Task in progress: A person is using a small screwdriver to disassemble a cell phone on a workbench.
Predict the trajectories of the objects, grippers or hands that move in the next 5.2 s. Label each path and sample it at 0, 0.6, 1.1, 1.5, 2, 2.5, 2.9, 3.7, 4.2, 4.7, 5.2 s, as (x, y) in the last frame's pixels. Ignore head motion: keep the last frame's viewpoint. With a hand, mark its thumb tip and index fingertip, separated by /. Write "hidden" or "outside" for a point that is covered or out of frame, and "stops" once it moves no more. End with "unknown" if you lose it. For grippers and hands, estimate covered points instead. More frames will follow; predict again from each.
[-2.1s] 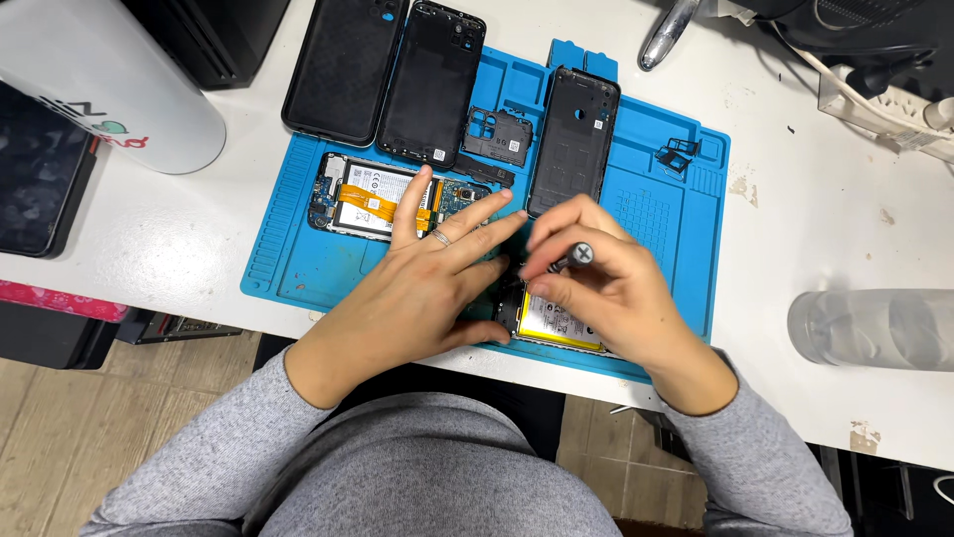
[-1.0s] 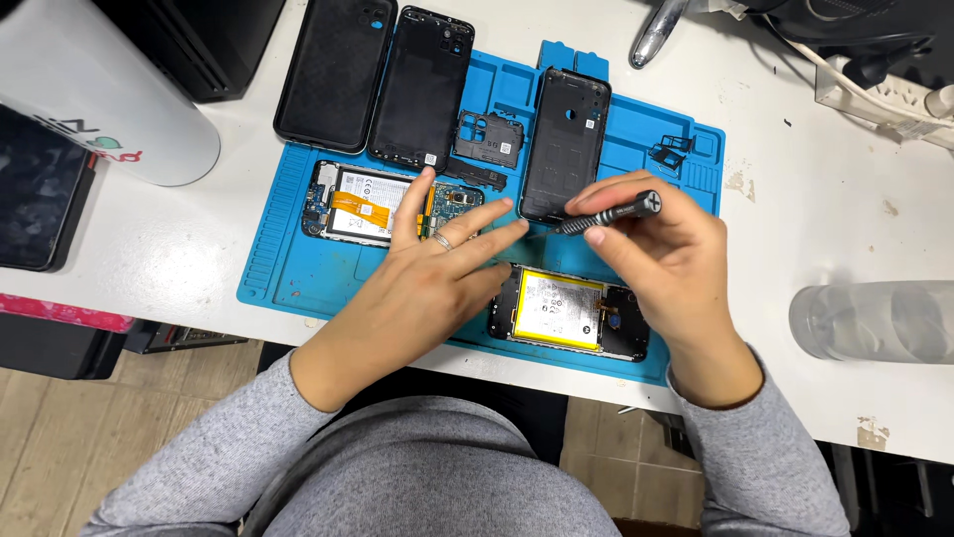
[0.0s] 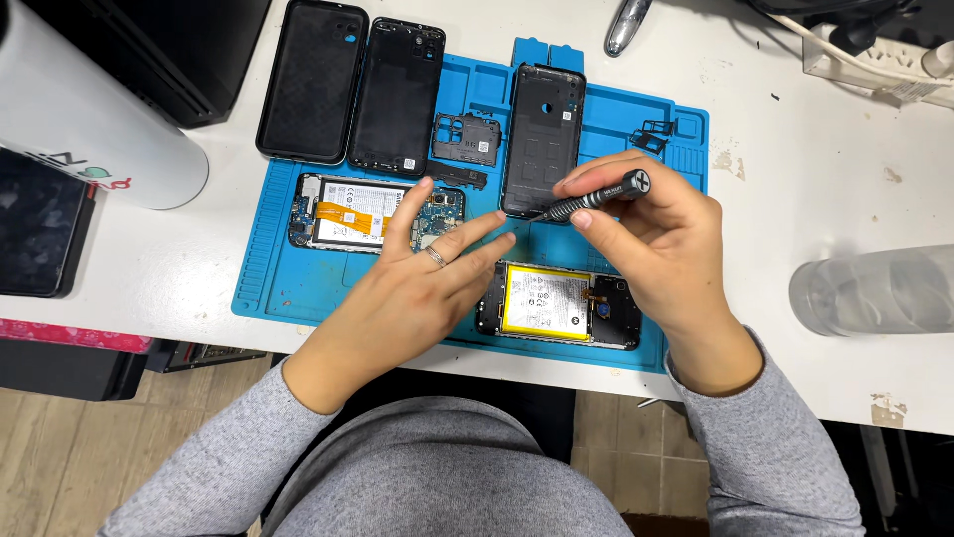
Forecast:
small black precision screwdriver: (584, 201) (583, 199) (568, 212) (527, 247) (524, 245) (507, 256) (510, 262) (512, 258) (516, 255) (517, 252) (520, 244)
left hand: (493, 274)/(508, 248) (493, 285)/(495, 276) (488, 272)/(489, 276) (483, 277)/(481, 280) (483, 274)/(482, 277) (481, 278)/(471, 288) (482, 278)/(475, 285) (482, 281)/(475, 287) (482, 277)/(477, 285) (483, 274)/(480, 283) (487, 273)/(483, 279)
right hand: (575, 213)/(577, 194) (575, 211)/(577, 191) (561, 222)/(565, 201) (511, 261)/(516, 241) (508, 260)/(514, 239) (507, 271)/(487, 245) (507, 272)/(498, 258) (502, 280)/(496, 246) (503, 274)/(500, 243) (499, 268)/(496, 247) (503, 260)/(505, 244)

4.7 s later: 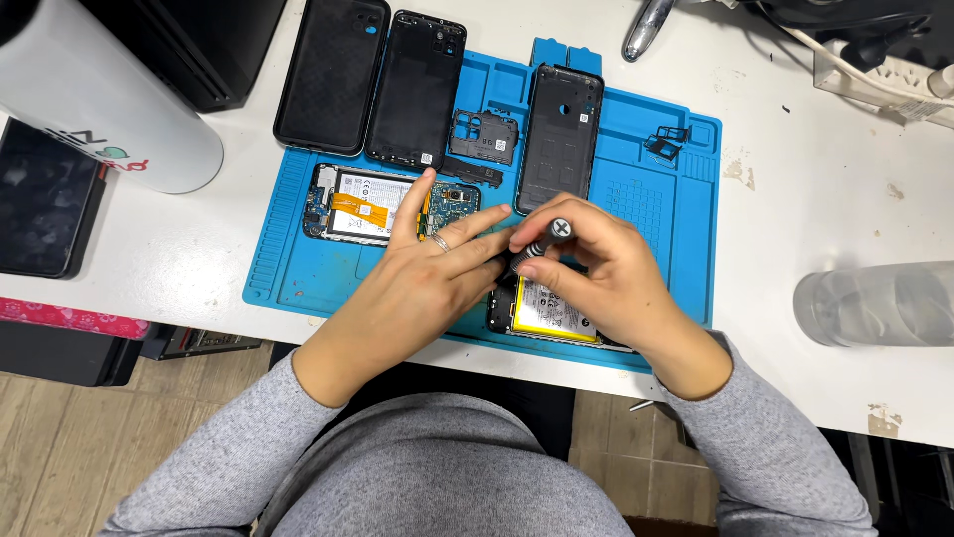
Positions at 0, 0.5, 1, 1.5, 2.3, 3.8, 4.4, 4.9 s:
small black precision screwdriver: (535, 249) (538, 242) (544, 231) (551, 226) (550, 231) (547, 231) (564, 221) (562, 223)
right hand: (516, 264)/(515, 243) (520, 257)/(523, 241) (533, 237)/(540, 225) (544, 225)/(550, 216) (537, 235)/(545, 222) (536, 233)/(545, 221) (554, 222)/(563, 210) (553, 223)/(562, 212)

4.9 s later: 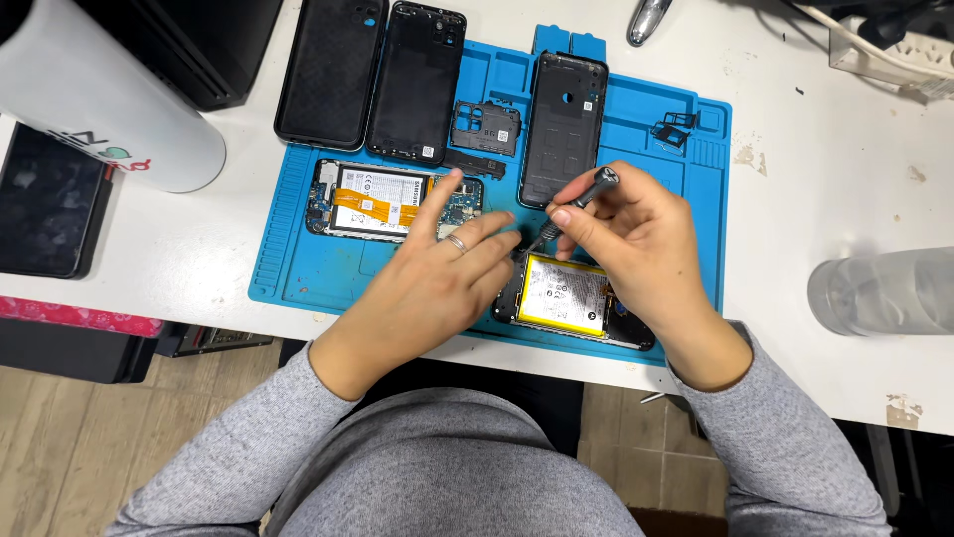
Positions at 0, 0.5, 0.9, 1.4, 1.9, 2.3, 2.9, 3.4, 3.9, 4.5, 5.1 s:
small black precision screwdriver: (565, 215) (550, 229) (548, 228) (542, 240) (541, 251) (547, 241) (534, 226) (537, 221) (542, 223) (541, 225) (545, 230)
left hand: (508, 267)/(501, 272) (488, 249)/(481, 261) (485, 249)/(481, 261) (487, 252)/(479, 266) (487, 253)/(479, 267) (489, 254)/(482, 267) (499, 260)/(488, 275) (504, 269)/(502, 267) (502, 268)/(495, 280) (499, 265)/(492, 281) (502, 264)/(498, 269)
right hand: (556, 215)/(565, 203) (536, 243)/(544, 224) (539, 240)/(544, 221) (531, 255)/(534, 234) (523, 269)/(525, 259) (527, 257)/(530, 249) (540, 239)/(533, 212) (537, 236)/(534, 219) (535, 235)/(539, 217) (526, 245)/(538, 212) (531, 240)/(529, 227)

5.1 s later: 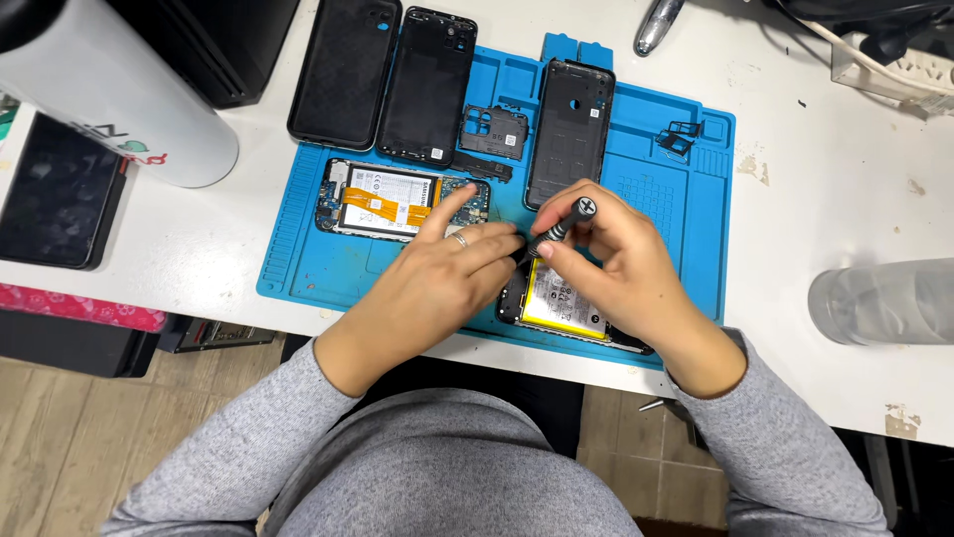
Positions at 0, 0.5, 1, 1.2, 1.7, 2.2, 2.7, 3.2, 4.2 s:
small black precision screwdriver: (555, 233) (550, 243) (610, 204) (611, 204) (610, 205) (624, 197) (642, 190) (636, 187) (566, 237)
left hand: (512, 265)/(507, 269) (506, 265)/(510, 269) (509, 266)/(515, 271) (512, 267)/(513, 271) (520, 271)/(522, 272) (515, 251)/(508, 278) (517, 254)/(515, 270) (509, 261)/(491, 266) (493, 323)/(503, 302)
right hand: (540, 242)/(540, 229) (547, 252)/(532, 241) (601, 214)/(592, 198) (601, 216)/(596, 198) (601, 219)/(596, 201) (611, 206)/(612, 195) (633, 196)/(635, 186) (626, 198)/(630, 182) (551, 252)/(565, 230)

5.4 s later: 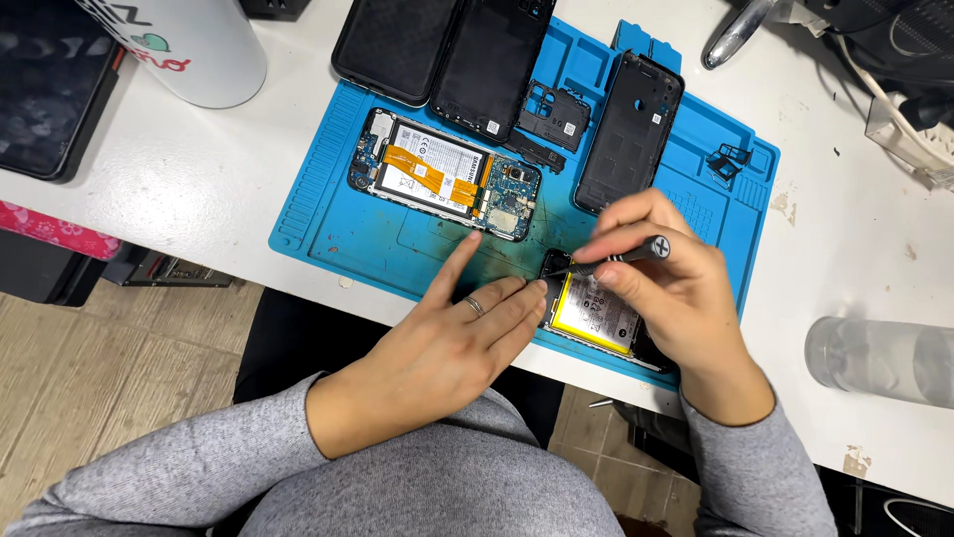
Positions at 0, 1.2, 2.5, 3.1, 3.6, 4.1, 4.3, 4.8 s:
small black precision screwdriver: (610, 261) (610, 247) (606, 242) (688, 209) (694, 215) (688, 216) (689, 215) (633, 250)
left hand: (518, 331)/(541, 305) (518, 334)/(542, 306) (518, 335)/(544, 304) (549, 262)/(530, 285) (573, 268)/(539, 286) (563, 277)/(542, 283) (561, 276)/(540, 285) (565, 283)/(559, 277)
right hand: (600, 268)/(585, 258) (599, 255)/(603, 250) (604, 246)/(591, 241) (686, 211)/(689, 195) (699, 212)/(704, 199) (688, 214)/(696, 202) (691, 215)/(694, 203) (615, 258)/(637, 244)

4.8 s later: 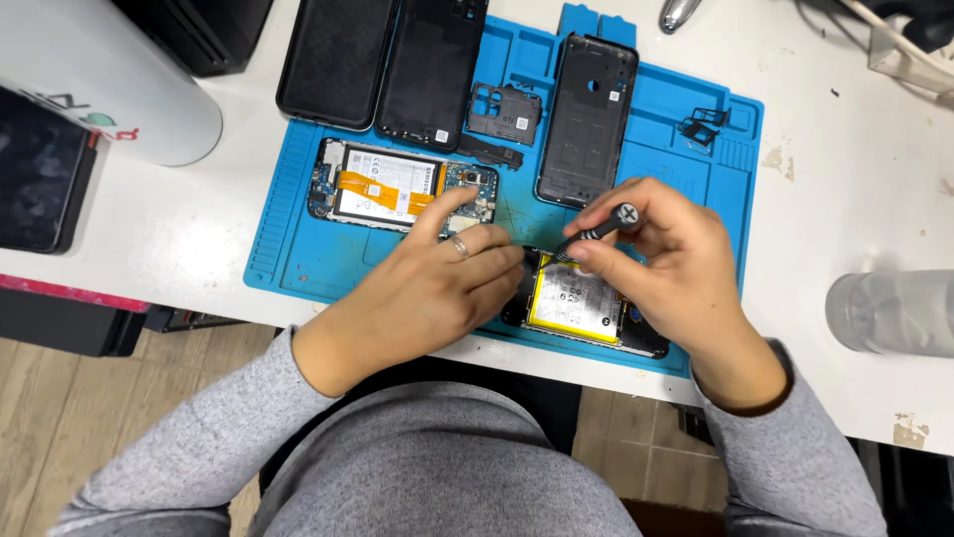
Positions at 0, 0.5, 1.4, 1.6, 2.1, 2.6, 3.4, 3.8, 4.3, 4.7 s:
small black precision screwdriver: (587, 236) (582, 243) (575, 243) (582, 242) (556, 263) (573, 245) (575, 242) (573, 243) (584, 236) (583, 243)
right hand: (571, 247)/(589, 229) (572, 250)/(587, 232) (583, 248)/(576, 234) (566, 256)/(567, 250) (560, 266)/(540, 264) (574, 251)/(569, 224) (563, 264)/(568, 227) (562, 270)/(571, 225) (578, 241)/(580, 224) (571, 243)/(593, 230)

